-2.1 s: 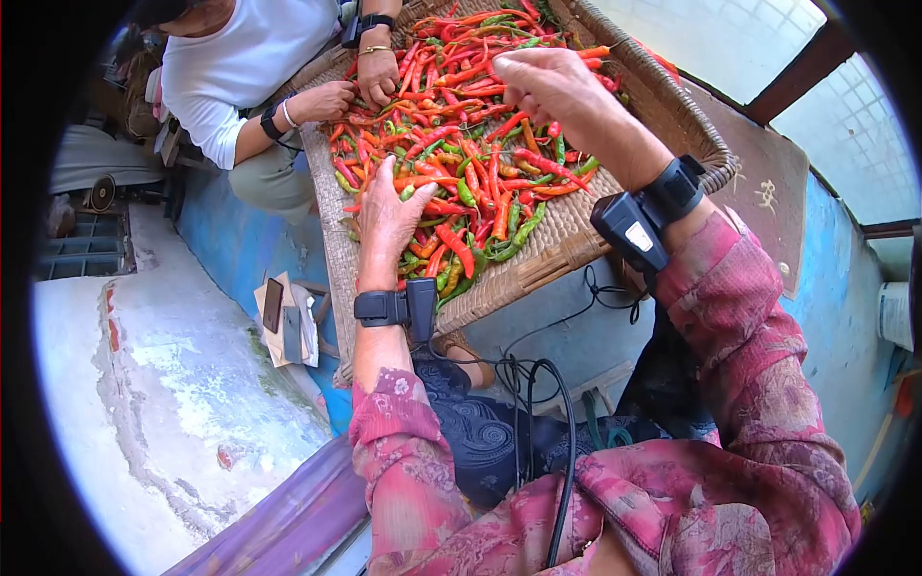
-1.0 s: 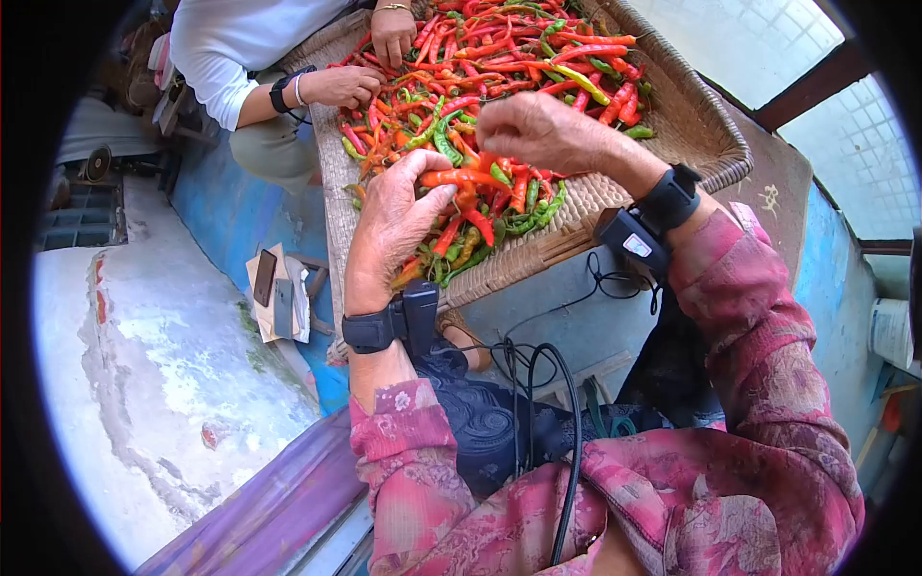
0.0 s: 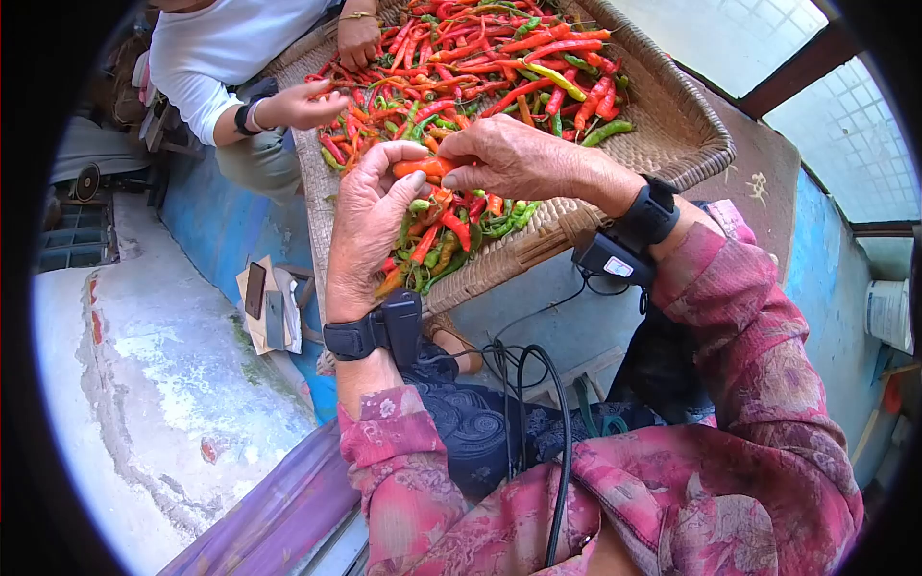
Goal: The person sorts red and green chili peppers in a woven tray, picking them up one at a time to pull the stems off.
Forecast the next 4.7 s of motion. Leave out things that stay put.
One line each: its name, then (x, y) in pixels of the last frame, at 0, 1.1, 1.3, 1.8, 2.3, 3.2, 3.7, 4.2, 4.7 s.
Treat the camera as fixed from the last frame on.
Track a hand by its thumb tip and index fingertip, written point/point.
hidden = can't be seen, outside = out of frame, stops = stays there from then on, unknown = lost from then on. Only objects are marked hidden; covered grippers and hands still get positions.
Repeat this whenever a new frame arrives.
green chili: hidden (427, 160) (420, 158) (503, 25) hidden hidden hidden hidden hidden
wrinkled orange chili: hidden (447, 190) (447, 190) (447, 190) (447, 190) (429, 160) (478, 26) hidden hidden
red chili: hidden hidden hidden hidden hidden hidden (431, 194) (415, 178) (514, 29)
left hand: (423, 173)/(426, 153) (418, 165)/(427, 161) (433, 165)/(442, 164) (413, 154)/(424, 142) (424, 151)/(412, 125) (416, 188)/(415, 172) (396, 172)/(400, 158) (353, 165)/(352, 143) (414, 203)/(422, 183)
right hand: (443, 182)/(459, 168) (448, 155)/(441, 135) (430, 162)/(426, 153) (526, 18)/(515, 28) (456, 92)/(464, 112) (442, 157)/(439, 132) (506, 15)/(501, 5) (443, 211)/(434, 174) (523, 19)/(507, 26)

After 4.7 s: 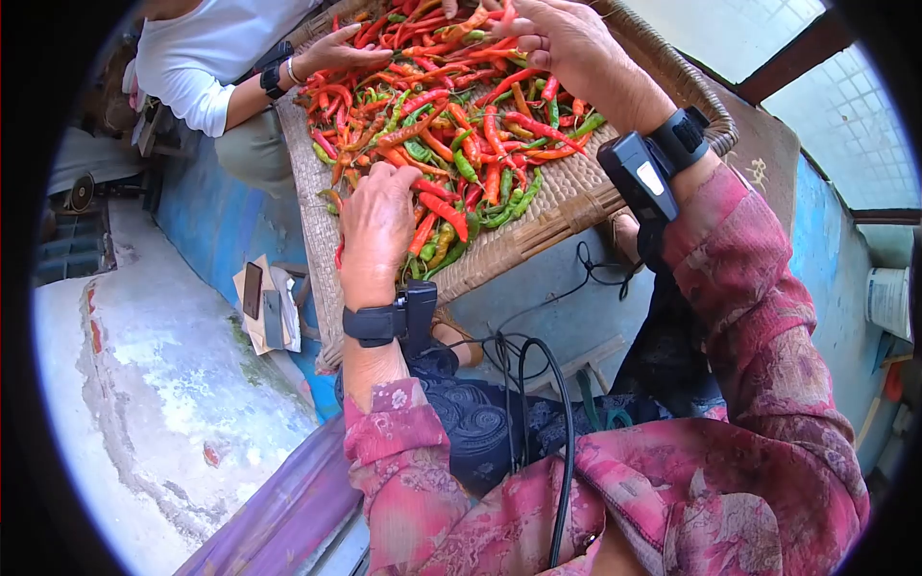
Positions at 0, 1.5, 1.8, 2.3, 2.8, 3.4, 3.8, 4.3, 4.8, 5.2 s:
red chili: (432, 189) (467, 16) hidden hidden hidden hidden hidden hidden hidden hidden
long red chili: hidden (416, 175) (418, 158) (482, 32) (460, 51) (460, 51) (460, 51) (460, 51) hidden hidden
thick red chili: (445, 213) (445, 213) (445, 213) (460, 217) (403, 147) outside hidden hidden hidden hidden
long red chili: hidden hidden hidden hidden hidden hidden hidden hidden (405, 145) (378, 118)
left hand: (409, 194)/(416, 173) (362, 140)/(369, 136) (362, 130)/(375, 124) (443, 214)/(459, 194) (407, 149)/(403, 143) (408, 146)/(406, 143) (501, 196)/(484, 149) (483, 181)/(445, 134) (379, 174)/(376, 143) (382, 148)/(381, 127)
right hand: (516, 1)/(500, 10) (485, 12)/(478, 36) (446, 188)/(462, 173) (459, 90)/(473, 107) (442, 124)/(438, 123) (481, 18)/(469, 43) (499, 132)/(493, 112) (447, 169)/(448, 125) (387, 132)/(385, 134) (375, 104)/(365, 111)

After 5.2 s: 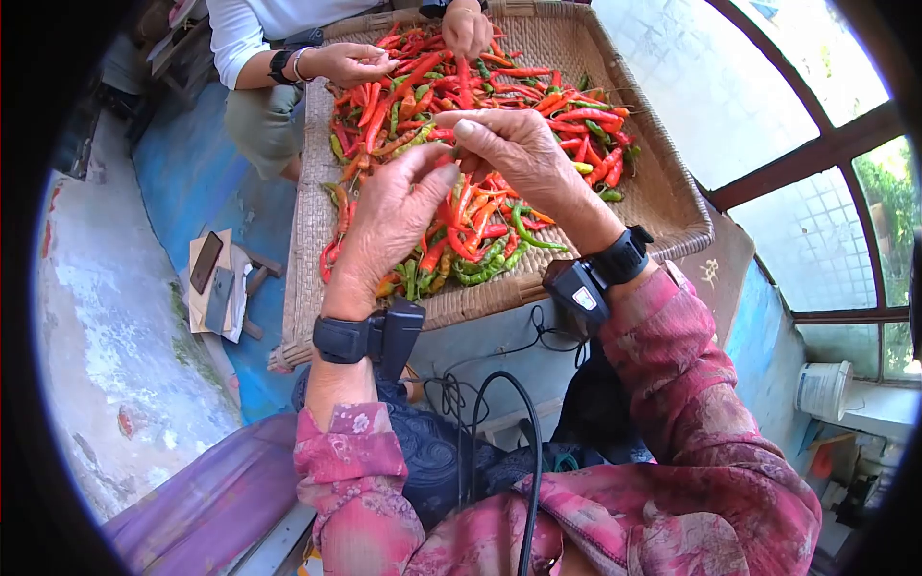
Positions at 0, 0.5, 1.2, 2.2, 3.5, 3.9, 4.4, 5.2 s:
long red chili: (447, 135) (546, 69) hidden hidden hidden hidden hidden hidden
dark green chili: hidden hidden hidden hidden (483, 166) (474, 152) (515, 130) hidden
olive-yellow chili: hidden hidden hidden hidden hidden (469, 213) (506, 147) hidden
left hand: (440, 163)/(438, 145) (455, 186)/(445, 188) (441, 178)/(441, 187) (500, 206)/(499, 209) (489, 190)/(480, 176) (475, 174)/(481, 170) (468, 168)/(472, 190) (387, 132)/(420, 134)
right hand: (460, 122)/(437, 123) (615, 70)/(594, 76) (486, 199)/(484, 182) (495, 148)/(493, 162) (491, 164)/(491, 150) (478, 167)/(470, 163) (533, 105)/(522, 122) (443, 219)/(448, 213)

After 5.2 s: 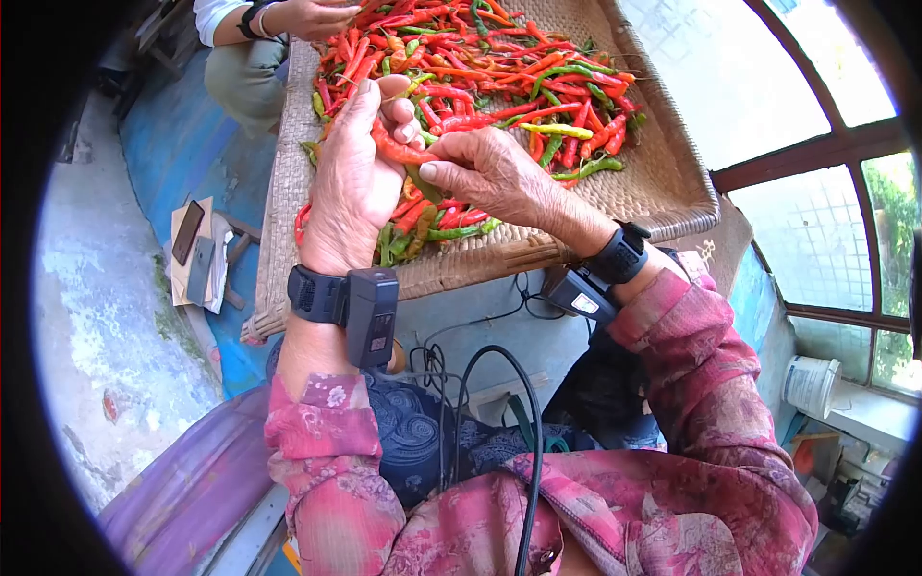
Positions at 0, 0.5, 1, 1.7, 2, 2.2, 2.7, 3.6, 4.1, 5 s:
wrinkled red chili: (401, 148) (477, 88) hidden hidden hidden hidden hidden hidden hidden hidden
straight orange-red chili: hidden hidden (466, 179) (528, 43) (495, 71) stops
small orange chili: hidden hidden hidden hidden hidden hidden hidden (442, 127) (565, 43) hidden
left hand: (364, 84)/(402, 85) (304, 90)/(340, 86) (321, 82)/(360, 80) (337, 71)/(390, 81) (328, 70)/(388, 78) (354, 70)/(415, 79) (424, 144)/(419, 131) (457, 135)/(454, 122) (429, 138)/(426, 127) (501, 210)/(493, 188)
right hand: (424, 178)/(430, 173) (512, 104)/(510, 119) (456, 194)/(452, 171) (576, 47)/(553, 54) (458, 150)/(465, 172) (456, 146)/(460, 168) (541, 62)/(528, 73) (455, 157)/(461, 171) (576, 43)/(548, 66) (673, 24)/(660, 30)

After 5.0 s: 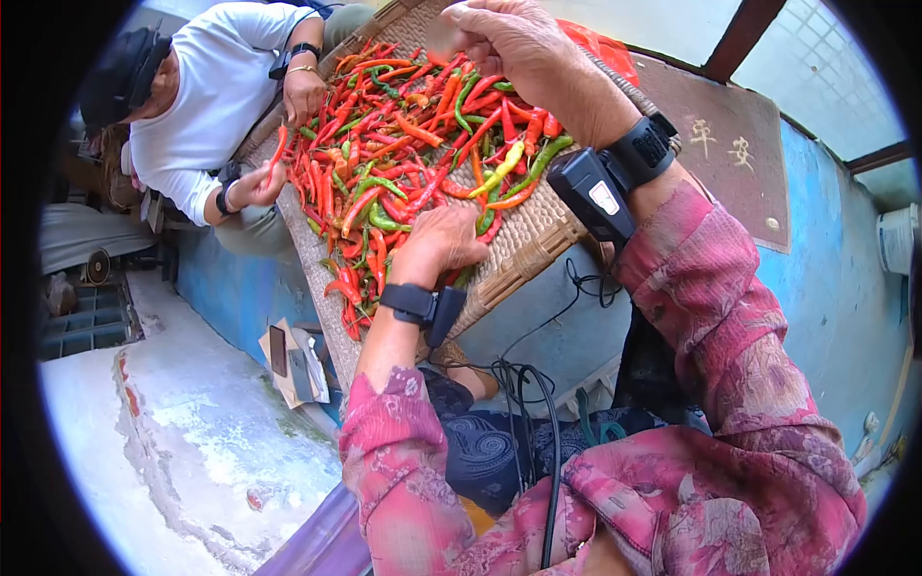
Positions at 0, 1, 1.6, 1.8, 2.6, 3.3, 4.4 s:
plump red chili: hidden (351, 252) (334, 242) (334, 244) (345, 233) (345, 232) (410, 109)
red chili: hidden (389, 352) (389, 352) (410, 355) (359, 247) (357, 235) hidden
left hand: (474, 246)/(464, 229) (354, 270)/(356, 260) (335, 251)/(342, 246) (336, 252)/(341, 247) (351, 240)/(363, 235) (353, 238)/(379, 236) (394, 252)/(383, 252)
right hand: (455, 7)/(453, 24) (390, 170)/(410, 170) (442, 351)/(390, 345) (441, 347)/(406, 338) (379, 209)/(394, 213) (386, 229)/(408, 229) (428, 119)/(441, 106)

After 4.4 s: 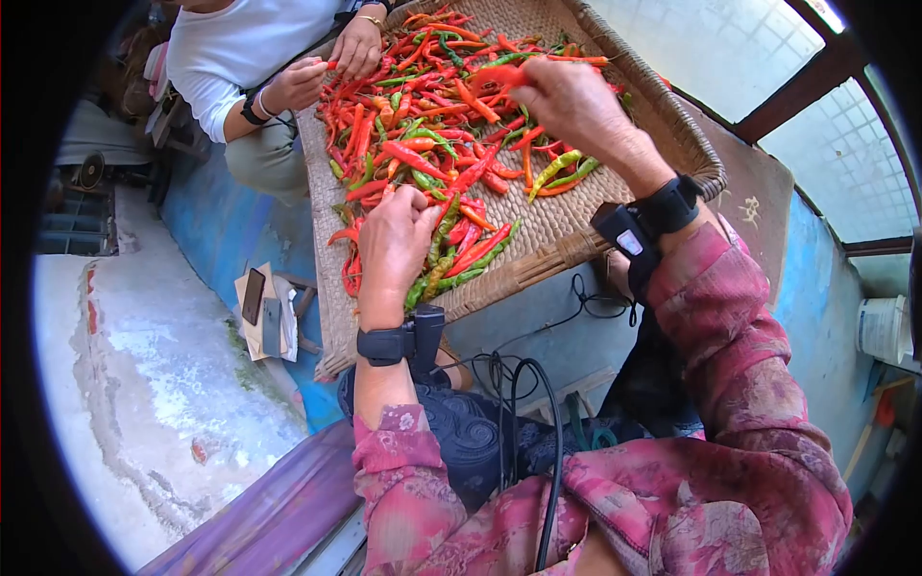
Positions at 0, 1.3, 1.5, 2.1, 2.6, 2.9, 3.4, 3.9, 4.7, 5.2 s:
green chili: hidden hidden hidden (436, 154) (513, 60) hidden hidden hidden hidden hidden
wrinkled olive-green chili: hidden hidden hidden hidden hidden (472, 221) (451, 183) (490, 107) hidden hidden
slender green chili: hidden hidden hidden hidden hidden (498, 243) (498, 243) (494, 196) (479, 191) (499, 107)
left hand: (435, 210)/(421, 208) (441, 225)/(431, 226) (444, 247)/(431, 243) (446, 186)/(449, 188) (475, 240)/(464, 240) (471, 237)/(466, 232) (453, 185)/(451, 183) (453, 216)/(450, 213) (464, 194)/(459, 191) (443, 207)/(438, 198)
right hand: (516, 90)/(529, 82) (544, 72)/(553, 62) (541, 94)/(548, 91) (428, 180)/(436, 172) (556, 23)/(545, 41) (544, 38)/(532, 50) (452, 176)/(455, 168) (522, 65)/(524, 90) (482, 197)/(477, 184) (512, 118)/(519, 108)

